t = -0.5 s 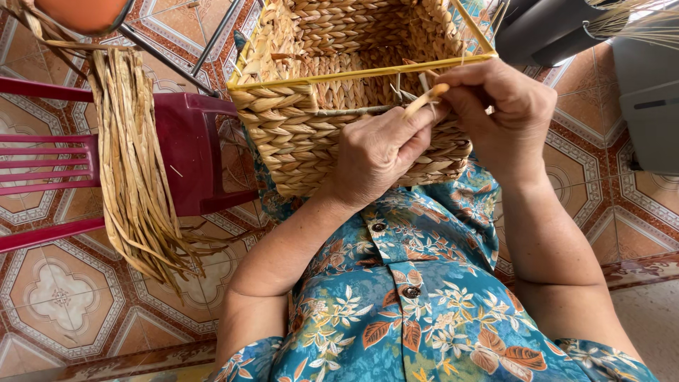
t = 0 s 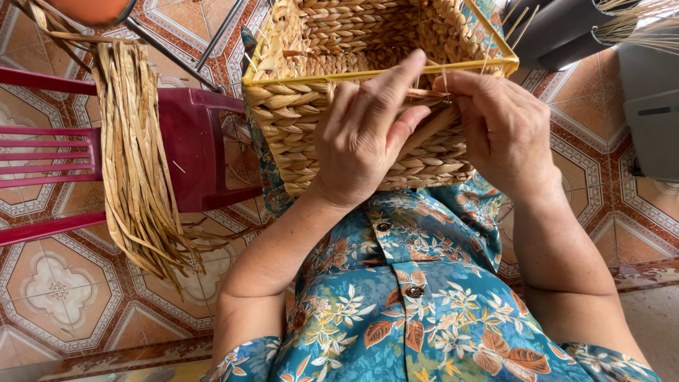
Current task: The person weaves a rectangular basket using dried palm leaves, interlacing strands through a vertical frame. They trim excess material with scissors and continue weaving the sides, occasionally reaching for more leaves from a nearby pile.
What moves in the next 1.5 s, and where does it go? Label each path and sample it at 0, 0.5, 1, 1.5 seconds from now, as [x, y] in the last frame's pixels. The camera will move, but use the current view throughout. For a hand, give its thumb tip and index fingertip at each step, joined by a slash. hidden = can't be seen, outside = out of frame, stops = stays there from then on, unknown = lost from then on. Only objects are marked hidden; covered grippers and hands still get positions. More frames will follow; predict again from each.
dried palm leaf strand: [429, 128] [431, 123] [418, 134] [396, 153]
left hand: [428, 110]/[421, 72] [423, 127]/[416, 113] [402, 136]/[399, 124] [66, 184]/[50, 174]
right hand: [457, 96]/[455, 84] [456, 105]/[465, 100] [473, 104]/[479, 102] unknown

